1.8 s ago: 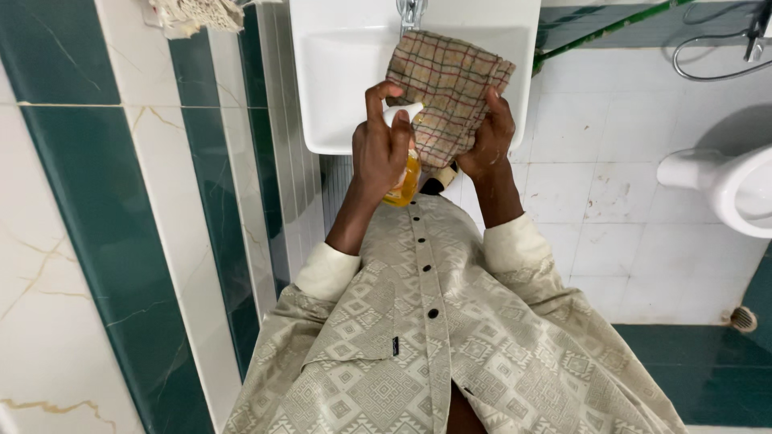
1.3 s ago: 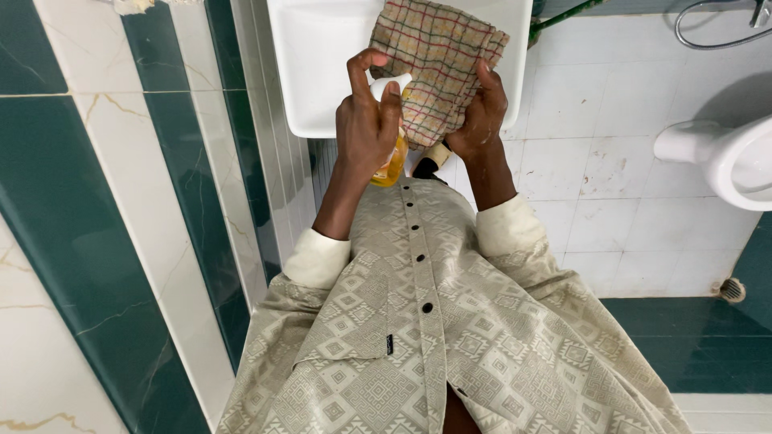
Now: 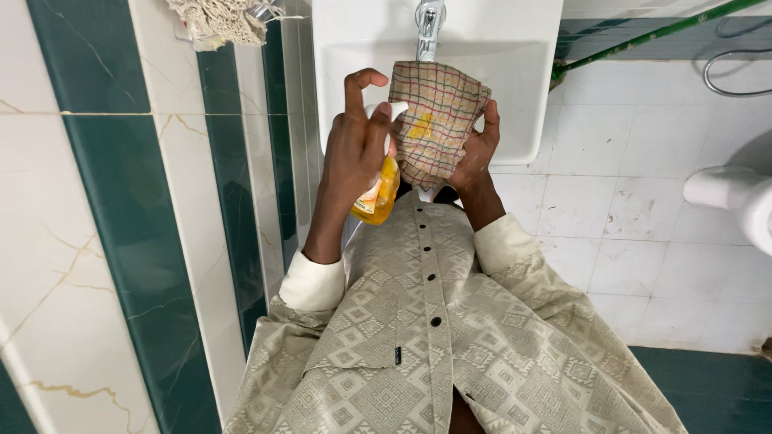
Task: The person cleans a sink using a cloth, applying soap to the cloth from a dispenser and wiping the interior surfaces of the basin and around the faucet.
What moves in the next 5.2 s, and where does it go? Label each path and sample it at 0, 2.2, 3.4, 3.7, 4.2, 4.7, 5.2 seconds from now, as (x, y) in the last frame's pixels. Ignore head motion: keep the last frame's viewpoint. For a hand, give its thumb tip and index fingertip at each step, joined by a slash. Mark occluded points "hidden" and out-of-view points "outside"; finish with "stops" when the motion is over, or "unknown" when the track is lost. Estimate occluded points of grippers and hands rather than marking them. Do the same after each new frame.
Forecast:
brown plaid cloth: (435, 122) (459, 100) (442, 115) (432, 93) (422, 97) (432, 118) (444, 117)
right hand: (494, 103)/(436, 88) (538, 86)/(479, 65) (464, 93)/(455, 92) (442, 109)/(449, 86) (430, 128)/(433, 95) (453, 121)/(452, 113) (454, 99)/(452, 118)

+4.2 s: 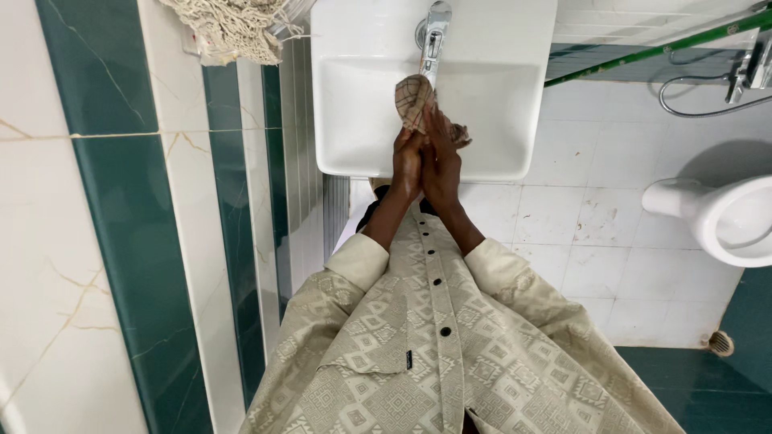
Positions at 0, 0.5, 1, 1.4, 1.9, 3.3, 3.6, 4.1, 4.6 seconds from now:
brown plaid cloth: (421, 108) (431, 130) (444, 129) (446, 137) (448, 137) (441, 135) (443, 126) (453, 131) (450, 129)
left hand: (423, 132)/(431, 125) (418, 125)/(419, 112) (447, 115)/(453, 127) (447, 120)/(449, 118) (448, 130)/(450, 125) (437, 111)/(442, 132) (440, 100)/(446, 118) (444, 111)/(451, 118) (444, 113)/(450, 126)
right hand: (430, 140)/(434, 108) (452, 133)/(451, 125) (453, 112)/(451, 130) (460, 98)/(457, 116) (469, 94)/(461, 115) (452, 100)/(457, 116) (457, 97)/(465, 112) (460, 117)/(463, 121) (454, 107)/(460, 108)

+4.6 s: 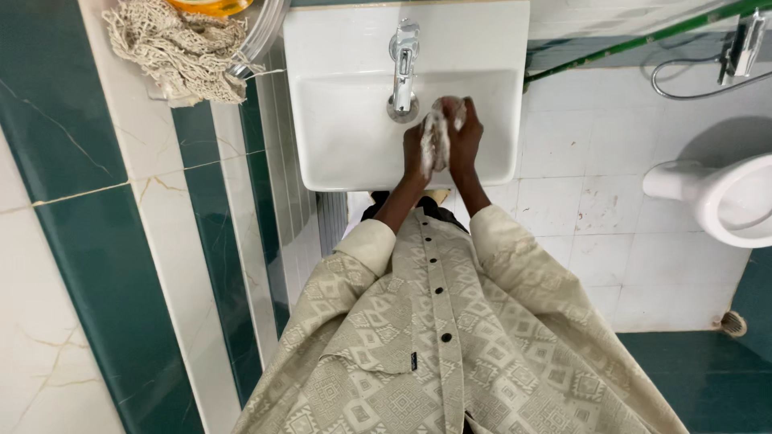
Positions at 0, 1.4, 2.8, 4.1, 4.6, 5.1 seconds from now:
brown plaid cloth: (439, 133) (465, 28) (492, 30) (439, 136) (384, 84) (353, 1)
left hand: (433, 117)/(440, 129) (387, 153)/(382, 154) (394, 158)/(381, 151) (413, 147)/(390, 113) (358, 85)/(353, 72) (380, 5)/outside
right hand: (441, 112)/(448, 112) (455, 42)/(476, 9) (481, 48)/(486, 21) (454, 130)/(454, 105) (439, 110)/(437, 84) (439, 109)/(439, 94)

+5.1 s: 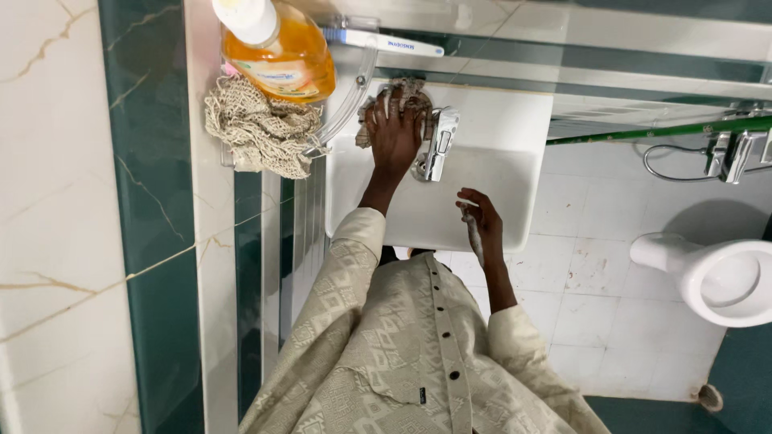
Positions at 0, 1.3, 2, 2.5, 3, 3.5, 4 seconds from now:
brown plaid cloth: (398, 106) (393, 103) (398, 104) (380, 109) (362, 126) (347, 201) (373, 197)
left hand: (422, 113)/(410, 99) (399, 110)/(368, 98) (410, 113)/(385, 85) (367, 117)/(364, 104) (360, 150)/(349, 125) (352, 214)/(333, 194) (372, 199)/(370, 184)
right hand: (467, 210)/(466, 192) (442, 227)/(444, 221) (444, 228)/(445, 223) (446, 230)/(446, 225) (449, 231)/(450, 227) (449, 229)/(450, 225) (441, 230)/(444, 227)

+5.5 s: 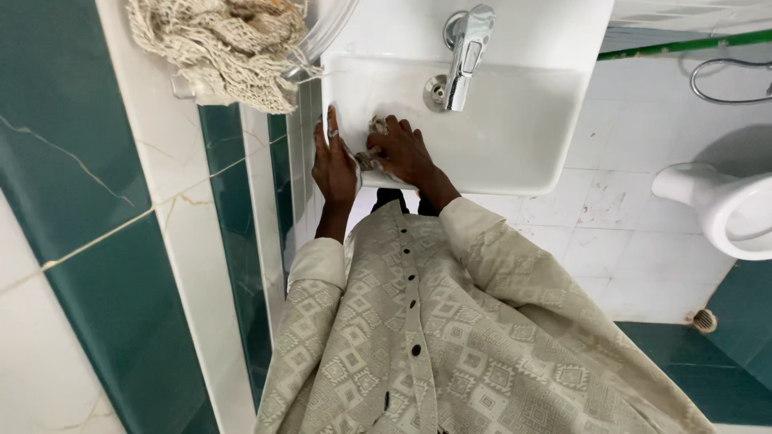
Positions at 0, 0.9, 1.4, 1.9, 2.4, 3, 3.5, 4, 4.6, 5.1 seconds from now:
brown plaid cloth: (376, 142) (436, 144) (499, 126) (505, 110) (429, 159) (546, 101) (490, 18) (464, 56) (445, 105) (453, 17)
right hand: (381, 164)/(377, 152) (434, 131)/(440, 118) (492, 137)/(498, 120) (498, 123)/(505, 115) (413, 176)/(428, 156) (528, 111)/(539, 94) (497, 25)/(500, 4) (444, 78)/(485, 48) (433, 98)/(473, 69) (441, 39)/outside

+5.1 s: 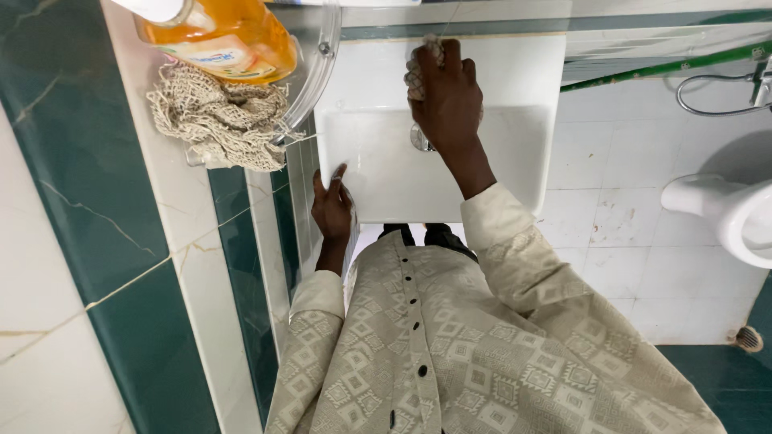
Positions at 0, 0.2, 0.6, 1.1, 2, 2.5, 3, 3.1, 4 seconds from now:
brown plaid cloth: (422, 70) (433, 60) (486, 132) (437, 166) (421, 166) (390, 163) (358, 159) (368, 160) (456, 168)
left hand: (334, 177)/(321, 162) (340, 175)/(331, 159) (379, 164)/(360, 139) (484, 85)/(464, 90) (478, 92)/(466, 89) (476, 91)/(467, 90) (477, 89)/(469, 85) (473, 90)/(467, 87) (460, 93)/(462, 85)
right hand: (416, 88)/(420, 48) (423, 61)/(433, 19) (516, 97)/(478, 95) (447, 119)/(423, 119) (414, 170)/(423, 156) (407, 173)/(416, 170) (370, 174)/(365, 151) (385, 184)/(375, 156) (459, 176)/(434, 152)

